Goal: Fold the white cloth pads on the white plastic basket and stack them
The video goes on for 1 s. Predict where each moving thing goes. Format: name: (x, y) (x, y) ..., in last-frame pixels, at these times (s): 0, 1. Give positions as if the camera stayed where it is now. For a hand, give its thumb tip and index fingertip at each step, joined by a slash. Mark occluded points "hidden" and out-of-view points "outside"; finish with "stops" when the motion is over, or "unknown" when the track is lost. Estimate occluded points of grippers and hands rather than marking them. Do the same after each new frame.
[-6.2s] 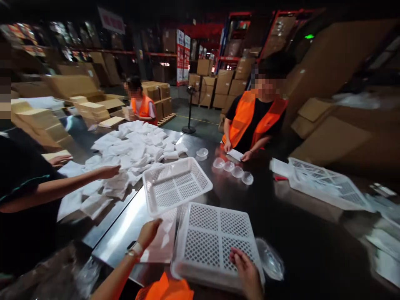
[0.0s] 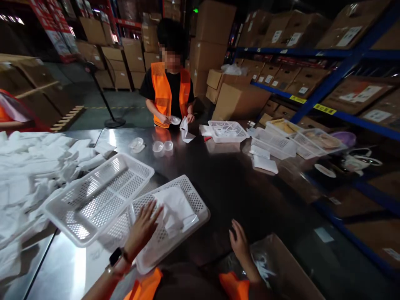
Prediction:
white cloth pad: (175, 212) (172, 201)
left hand: (153, 221)/(162, 210) (161, 213)/(166, 214)

